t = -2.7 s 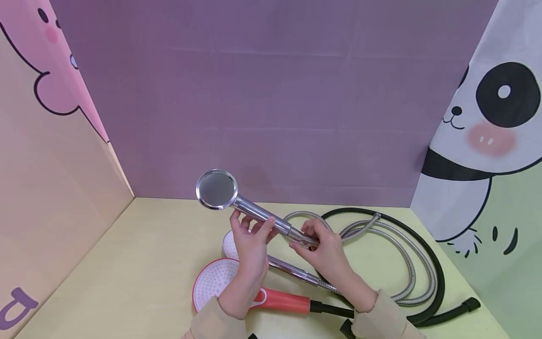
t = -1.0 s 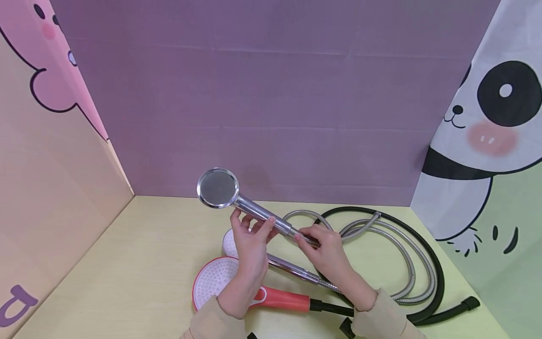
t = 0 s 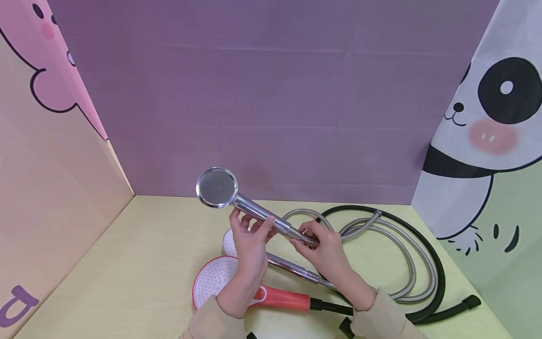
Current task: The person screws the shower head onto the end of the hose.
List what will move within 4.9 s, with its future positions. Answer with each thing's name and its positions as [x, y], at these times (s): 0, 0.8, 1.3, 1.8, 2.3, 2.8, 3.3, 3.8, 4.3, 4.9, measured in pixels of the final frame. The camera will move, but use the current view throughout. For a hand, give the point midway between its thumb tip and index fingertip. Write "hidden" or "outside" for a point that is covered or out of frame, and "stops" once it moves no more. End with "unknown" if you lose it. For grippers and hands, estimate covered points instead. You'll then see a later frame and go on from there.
chrome shower head with gray face: [240, 201] [240, 201] [241, 201] [244, 199] [243, 200] [240, 204] [241, 205] [244, 207] [245, 209] [252, 196]
left hand: [252, 208] [253, 207] [253, 208] [255, 207] [254, 208] [252, 209] [253, 210] [256, 213] [258, 215] [257, 220]
right hand: [288, 236] [287, 236] [287, 236] [286, 236] [286, 236] [282, 232] [279, 230] [282, 231] [282, 230] [288, 217]

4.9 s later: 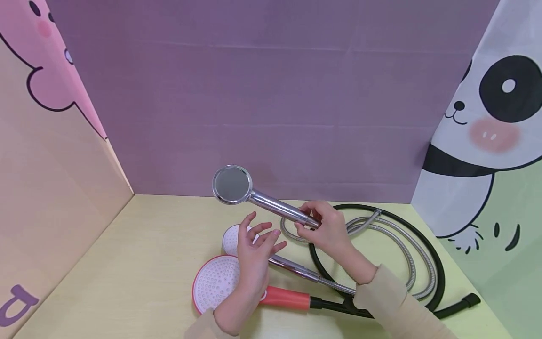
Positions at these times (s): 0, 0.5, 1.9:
chrome shower head with gray face: [254, 196] [259, 193] [272, 214]
left hand: [259, 220] [256, 222] [248, 239]

